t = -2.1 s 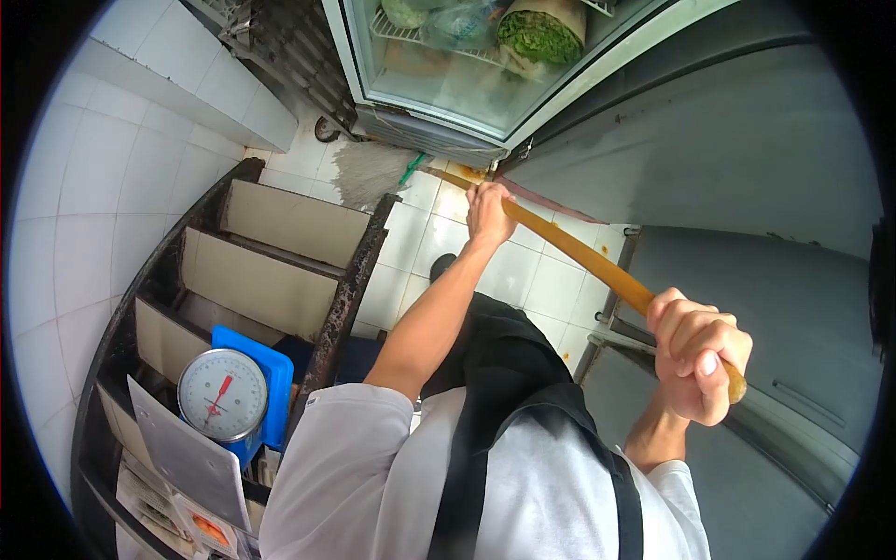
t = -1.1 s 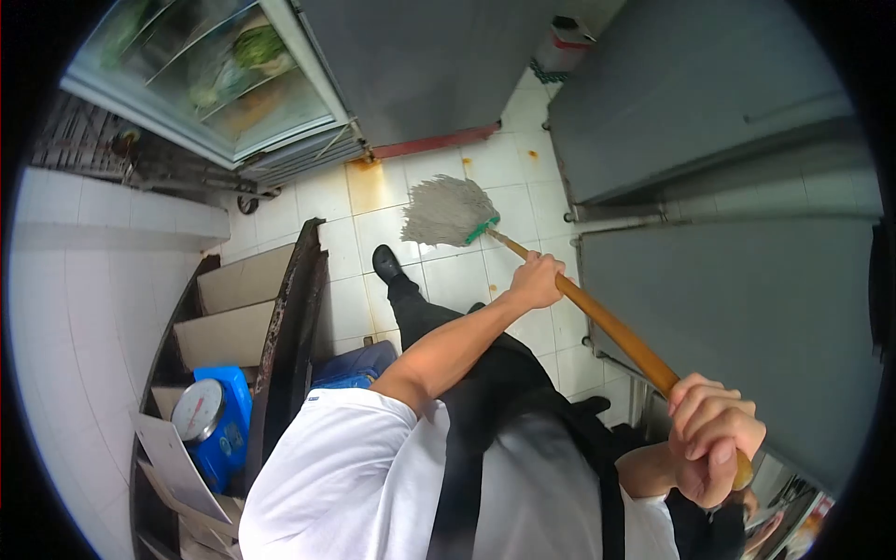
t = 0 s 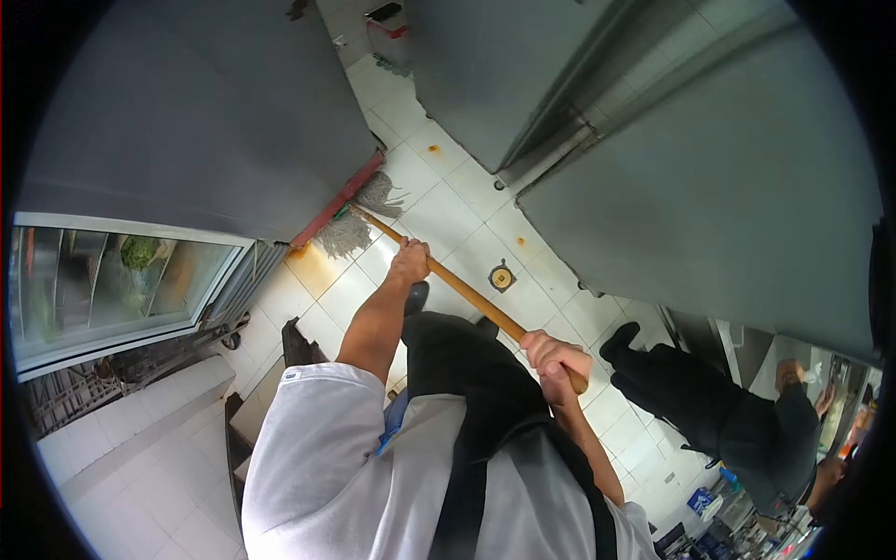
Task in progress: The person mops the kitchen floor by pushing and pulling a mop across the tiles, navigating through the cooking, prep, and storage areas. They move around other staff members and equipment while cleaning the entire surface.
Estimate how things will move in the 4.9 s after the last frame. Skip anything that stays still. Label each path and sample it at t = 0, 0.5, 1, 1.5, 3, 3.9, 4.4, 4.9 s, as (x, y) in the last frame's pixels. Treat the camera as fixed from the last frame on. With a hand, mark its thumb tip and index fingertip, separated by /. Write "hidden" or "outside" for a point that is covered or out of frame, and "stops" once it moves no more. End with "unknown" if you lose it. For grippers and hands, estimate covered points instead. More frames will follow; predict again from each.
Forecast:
wooden-handled string mop: (440, 270) (570, 350) (620, 355) (525, 204) (424, 38) (608, 305) (609, 307) (597, 298)
left hand: (424, 267)/(426, 257) (534, 330)/(541, 320) (584, 342)/(592, 330) (501, 221)/(487, 202) (454, 332)/(453, 334) (595, 292)/(597, 262) (587, 299)/(588, 285) (571, 287)/(569, 258)
right hand: (552, 367)/(546, 374) (675, 498)/(669, 490) (736, 481)/(713, 479) (658, 319)/(643, 324) (457, 56)/(456, 59) (722, 415)/(714, 413) (703, 411)/(693, 412) (641, 361)/(642, 363)

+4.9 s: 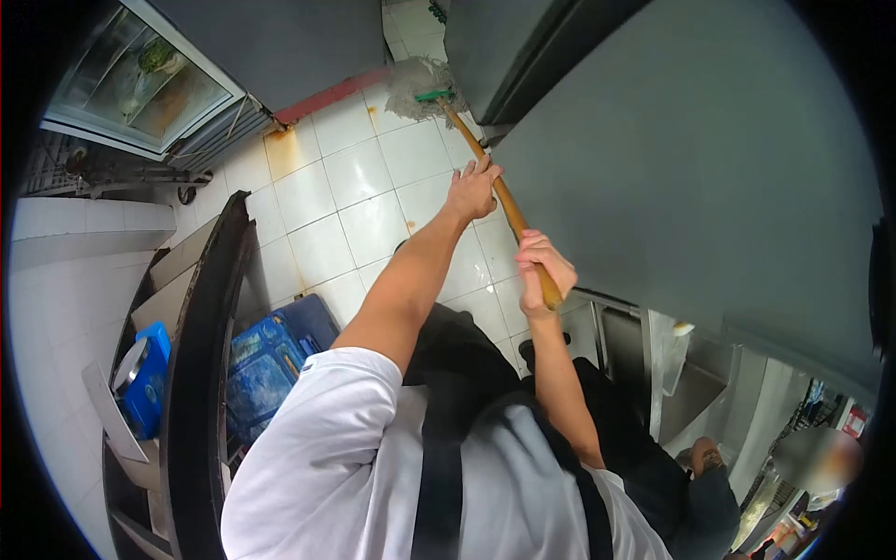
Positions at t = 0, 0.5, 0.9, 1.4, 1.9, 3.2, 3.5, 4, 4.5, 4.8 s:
wooden-handled string mop: (504, 196) (574, 372) (581, 406) (408, 325) (257, 302) (398, 514) (414, 520) (425, 505) (504, 494) (585, 489)
left hand: (489, 201)/(499, 171) (554, 345)/(559, 333) (564, 383)/(563, 373) (431, 310)/(431, 304) (282, 280)/(279, 271) (408, 445)/(402, 437) (418, 457)/(413, 450) (426, 449)/(420, 446) (479, 429)/(477, 428) (554, 433)/(550, 429)
right hand: (527, 259)/(525, 260) (632, 532)/(630, 525) (668, 559)/(656, 551) (584, 510)/(564, 505) (280, 402)/(289, 403) outside outside outside outside outside

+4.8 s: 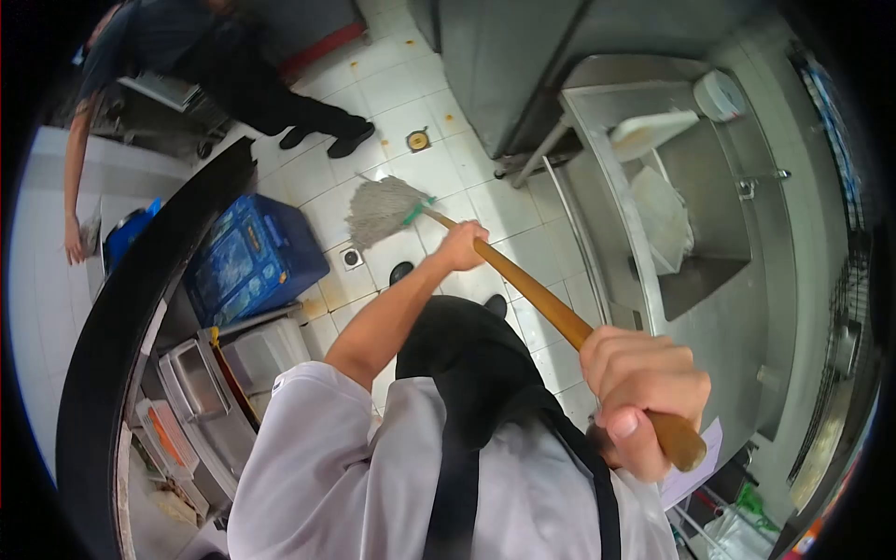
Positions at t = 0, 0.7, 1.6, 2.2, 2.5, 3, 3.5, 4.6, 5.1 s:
wooden-handled string mop: (487, 252) (488, 359) (424, 473) (611, 484) (583, 513) outside outside outside (594, 559)
left hand: (486, 254)/(479, 248) (504, 334)/(502, 333) (459, 415)/(450, 419) (622, 443)/(614, 438) (592, 471)/(588, 469) (505, 516)/(501, 520) (588, 516)/(582, 518) (591, 524)/(583, 527) (572, 525)/(568, 522)
right hand: (608, 423)/(615, 418) (626, 524)/(620, 519) outside outside outside outside outside outside outside

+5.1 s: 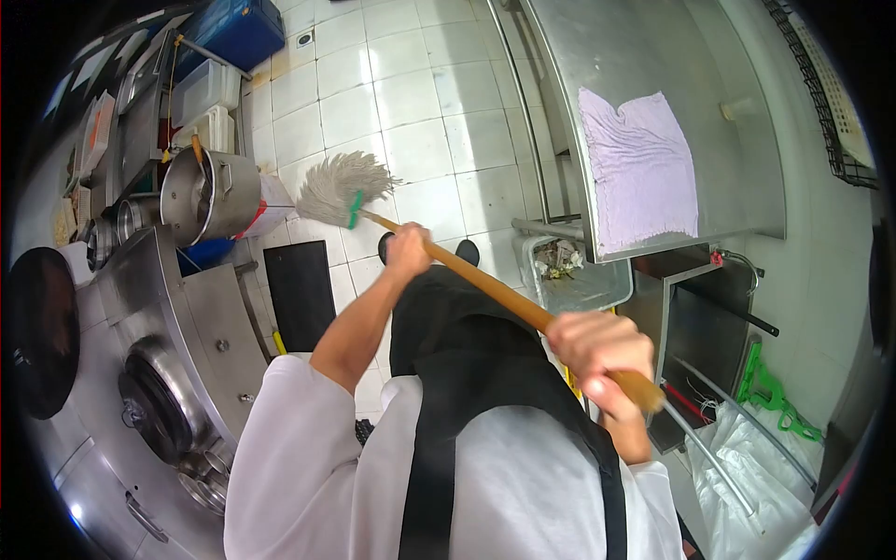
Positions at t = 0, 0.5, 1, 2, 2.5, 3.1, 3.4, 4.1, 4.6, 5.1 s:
wooden-handled string mop: (438, 252) (561, 277) (450, 111) (443, 337) (494, 290) (487, 252) (457, 285) (592, 418) (579, 385) (562, 369)
left hand: (432, 246)/(427, 244) (554, 263)/(539, 265) (547, 197)/(535, 190) (461, 341)/(464, 336) (491, 290)/(497, 287) (514, 261)/(502, 259) (464, 263)/(452, 268) (570, 383)/(569, 379) (564, 373)/(558, 364) (545, 339)/(542, 335)
right hand: (593, 389)/(600, 383) (759, 555)/(731, 540) unknown

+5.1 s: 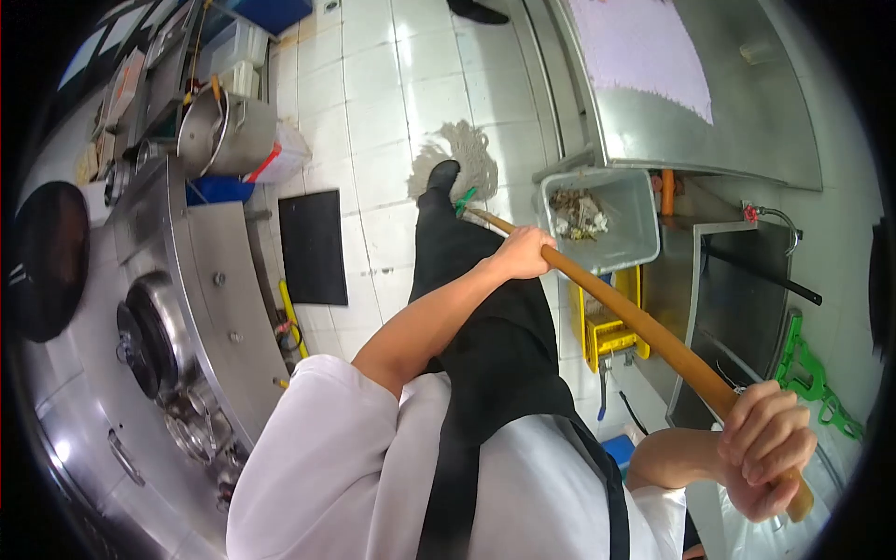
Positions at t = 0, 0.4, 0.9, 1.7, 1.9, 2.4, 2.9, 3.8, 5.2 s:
wooden-handled string mop: (559, 260) (561, 367) (560, 390) (420, 354) (472, 386) (618, 449) (498, 456) (647, 446) (589, 476)
left hand: (550, 262)/(546, 258) (544, 343)/(542, 341) (546, 345)/(543, 339) (431, 306)/(428, 297) (471, 324)/(466, 313) (614, 386)/(610, 378) (490, 399)/(482, 394) (640, 376)/(626, 377) (560, 403)/(561, 401)
right hand: (785, 499)/(755, 477) outside/(701, 546) outside (511, 530)/(521, 515) outside/(573, 548) outside (610, 557)/(619, 535) outside/(720, 555) outside

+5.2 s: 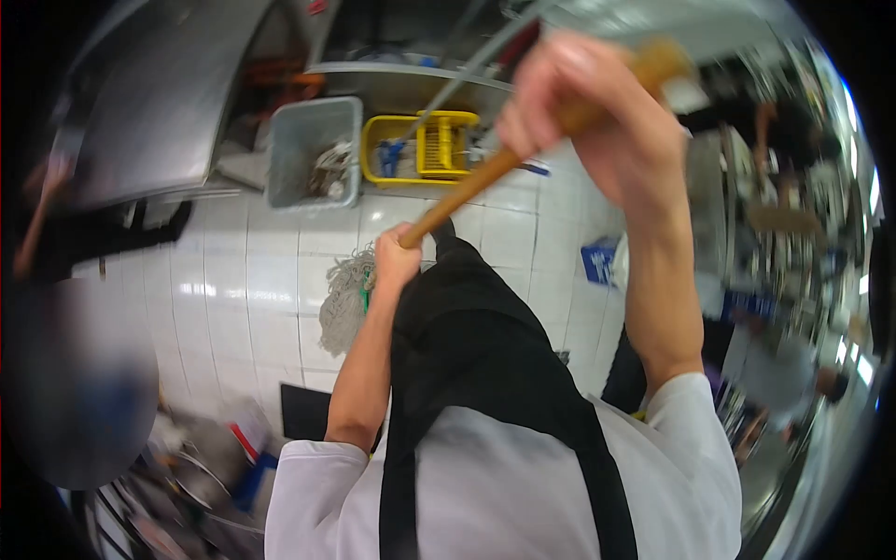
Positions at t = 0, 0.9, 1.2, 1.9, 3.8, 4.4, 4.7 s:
wooden-handled string mop: (424, 225) (438, 245) (504, 282) (480, 60) outside outside outside
left hand: (413, 236)/(415, 233) (404, 170)/(402, 183) (718, 258)/(564, 274) unknown
right hand: (562, 65)/(544, 98) (532, 391)/(525, 393) (638, 311)/(631, 308) (629, 264)/(622, 267) (592, 240)/(587, 239) (600, 231)/(594, 233) (596, 249)/(590, 250)

